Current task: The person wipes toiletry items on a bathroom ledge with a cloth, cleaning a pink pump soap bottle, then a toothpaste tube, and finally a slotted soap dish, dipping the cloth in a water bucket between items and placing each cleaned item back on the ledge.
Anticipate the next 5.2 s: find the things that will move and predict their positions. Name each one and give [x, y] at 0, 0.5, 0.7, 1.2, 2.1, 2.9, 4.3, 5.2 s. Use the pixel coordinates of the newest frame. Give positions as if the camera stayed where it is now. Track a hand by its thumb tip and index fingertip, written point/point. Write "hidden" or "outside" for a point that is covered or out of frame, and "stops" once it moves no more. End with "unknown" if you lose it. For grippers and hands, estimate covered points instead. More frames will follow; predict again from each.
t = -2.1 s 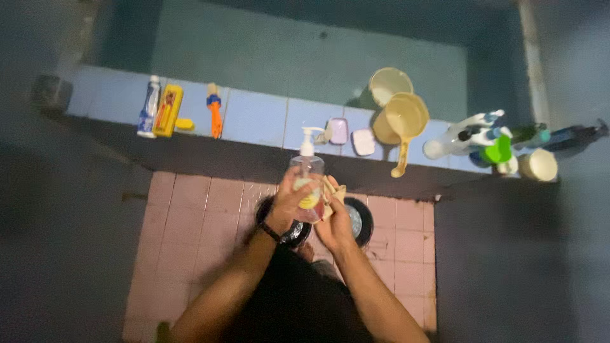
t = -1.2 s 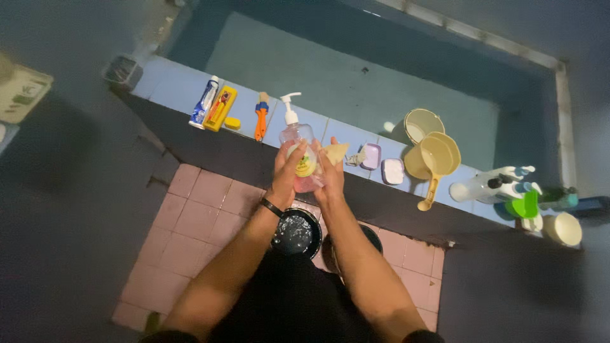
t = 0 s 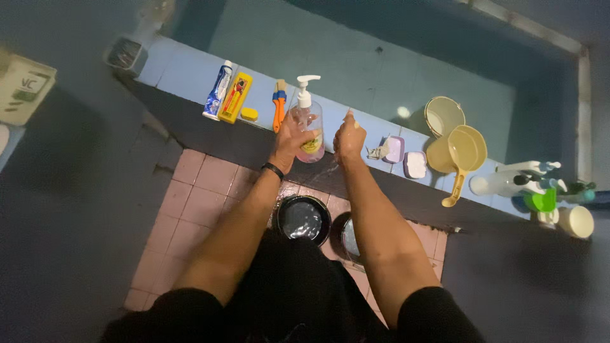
pink pump soap bottle: [307, 129] [314, 149] [329, 163] [393, 181] [378, 198] [405, 173] [432, 183] [433, 188]
pale yellow cloth: [351, 129] [344, 213] [362, 234] [381, 221] [429, 212] [429, 184] [401, 228] [378, 237]
left hand: [316, 134]/[308, 109] [317, 147]/[319, 131] [322, 152]/[337, 147] [396, 179]/[396, 156] [381, 189]/[395, 191] [390, 177]/[408, 169] [425, 182]/[435, 153] [438, 180]/[436, 141]
right hand: [351, 110]/[344, 125] [338, 206]/[346, 208] [359, 224]/[355, 224] [389, 212]/[378, 202] [460, 220]/[453, 217] [415, 212]/[428, 181] [437, 204]/[422, 182] [410, 204]/[385, 190]

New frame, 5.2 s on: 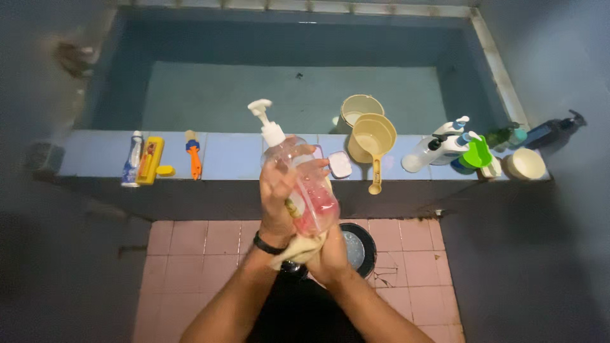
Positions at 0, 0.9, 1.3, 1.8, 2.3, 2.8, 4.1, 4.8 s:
pink pump soap bottle: [299, 183] [312, 228] [308, 226] [310, 237] [301, 220] [302, 192] [272, 153] [276, 170]
pale yellow cloth: [303, 248] [347, 226] [334, 217] [337, 186] [341, 191] [325, 192] [329, 190] [328, 183]
left hand: [291, 174]/[292, 139] [323, 246]/[323, 194] [318, 235]/[319, 194] [321, 254]/[319, 212] [309, 215]/[312, 181] [315, 203]/[293, 161] [294, 151]/[243, 128] [278, 174]/[265, 142]
right hand: [324, 205]/[297, 199] [338, 198]/[323, 172] [336, 179]/[313, 176] [326, 182]/[332, 178] [328, 207]/[321, 183] [296, 207]/[315, 176] [330, 201]/[315, 192] [322, 192]/[303, 177]

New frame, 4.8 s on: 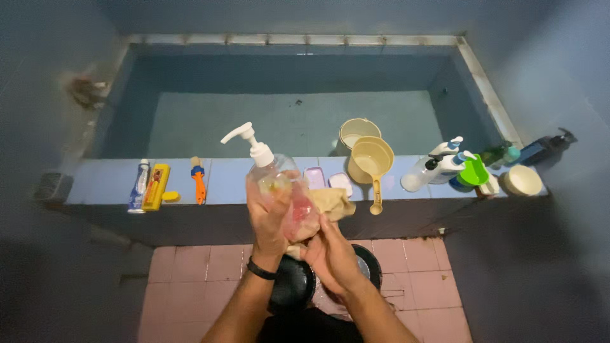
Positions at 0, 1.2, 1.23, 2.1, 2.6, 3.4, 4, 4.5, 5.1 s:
pink pump soap bottle: [280, 193] [283, 211] [283, 211] [309, 215] [305, 238] [289, 242] [296, 250] [317, 228] [281, 196]
pale yellow cloth: [330, 205] [321, 226] [318, 228] [325, 210] [323, 204] [322, 232] [330, 244] [344, 207] [311, 255]
left hand: [282, 198]/[269, 167] [275, 189]/[269, 170] [276, 190]/[269, 171] [330, 236]/[303, 200] [314, 225]/[302, 196] [275, 224]/[304, 198] [288, 238]/[324, 214] [319, 216]/[318, 184] [302, 190]/[251, 172]
right hand: [325, 214]/[306, 200] [314, 251]/[310, 230] [316, 251]/[309, 232] [312, 232]/[334, 196] [335, 213]/[333, 191] [371, 273]/[351, 236] [436, 206]/[413, 218] [342, 226]/[347, 194] [329, 230]/[315, 209]

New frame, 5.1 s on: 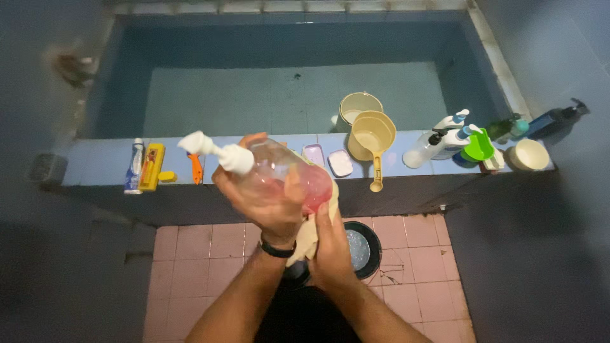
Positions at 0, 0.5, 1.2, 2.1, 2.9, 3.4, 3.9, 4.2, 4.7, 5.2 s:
pink pump soap bottle: [274, 174] [287, 172] [297, 176] [301, 194] [258, 176] [276, 184] [312, 217] [316, 232] [317, 211] [318, 225]
pale yellow cloth: [309, 233] [315, 231] [303, 202] [324, 240] [314, 237] [338, 203] [344, 154] [348, 172] [340, 181] [346, 172]
left hand: [296, 167]/[242, 149] [307, 164]/[257, 140] [284, 159]/[287, 147] [317, 191]/[275, 156] [256, 173]/[238, 148] [282, 185]/[269, 157] [323, 226]/[317, 183] [325, 245]/[326, 199] [325, 241]/[309, 170] [322, 248]/[319, 183]
right hand: [327, 208]/[313, 187] [338, 208]/[308, 195] [297, 226]/[294, 201] [338, 210]/[325, 204] [336, 219]/[312, 211] [319, 227]/[331, 195] [351, 171]/[341, 175] [337, 175]/[322, 157] [338, 191]/[330, 177] [346, 190]/[343, 158]

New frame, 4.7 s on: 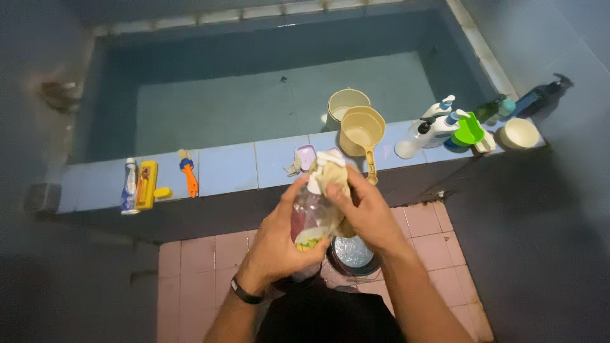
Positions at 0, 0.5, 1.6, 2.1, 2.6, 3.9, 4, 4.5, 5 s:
pink pump soap bottle: [314, 212] [316, 225] [270, 202] [274, 171] [406, 204] [445, 158] [441, 149] [417, 150] [419, 148]
pale yellow cloth: [333, 179] [340, 169] [306, 188] [322, 246] [400, 252] [454, 175] [449, 167] [420, 206] [396, 237]
clear bottle with black pump: [412, 141] [412, 141] [412, 141] [412, 141] [412, 141] [408, 126] stops
left hand: [325, 241]/[301, 172] [322, 248]/[312, 184] [288, 194]/[253, 164] [296, 177]/[236, 156] [410, 225]/[394, 180] [405, 147]/[382, 128] [397, 152]/[366, 139] [393, 161]/[383, 157] [382, 233]/[385, 243]
right hand: [332, 190]/[323, 176] [339, 187]/[333, 156] [327, 197]/[318, 181] [340, 253]/[325, 245] [392, 234]/[411, 210] [418, 181]/[420, 172] [413, 175]/[418, 161] [392, 171]/[407, 159] [384, 233]/[378, 231]

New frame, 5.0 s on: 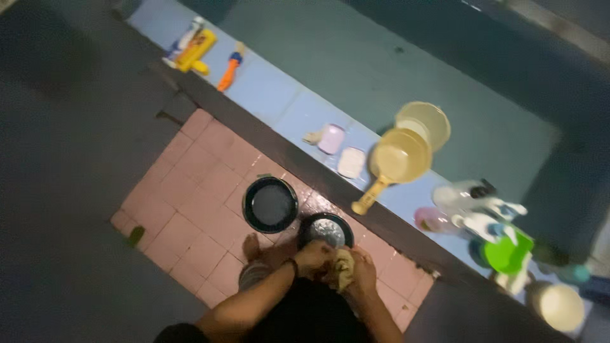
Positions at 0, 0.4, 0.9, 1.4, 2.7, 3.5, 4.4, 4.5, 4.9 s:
pale yellow cloth: [341, 268] [235, 222] [194, 158] [197, 97] [254, 80] stops
blue and white toothpaste tube: [184, 42] [184, 42] [184, 42] [189, 35] [165, 87] [227, 148] [194, 175] [167, 193] [205, 207]
small whitish rag: [313, 137] [313, 137] [313, 137] [313, 137] [313, 137] [355, 142] [185, 185] [193, 187] [207, 203]
left hand: [342, 254]/[338, 262] [243, 212]/[245, 207] [192, 149]/[199, 149] [211, 64]/[203, 58] [192, 103]/[199, 104] [240, 144]/[261, 152] [227, 166]/[258, 159] [220, 180]/[253, 171] [241, 186]/[266, 185]
right hand: [347, 254]/[345, 248] [255, 207]/[253, 205] [222, 148]/[219, 153] [233, 91]/[223, 94] [297, 85]/[293, 90] [358, 155]/[365, 151] [222, 214]/[215, 197] [231, 209]/[228, 195] [245, 221]/[247, 210]

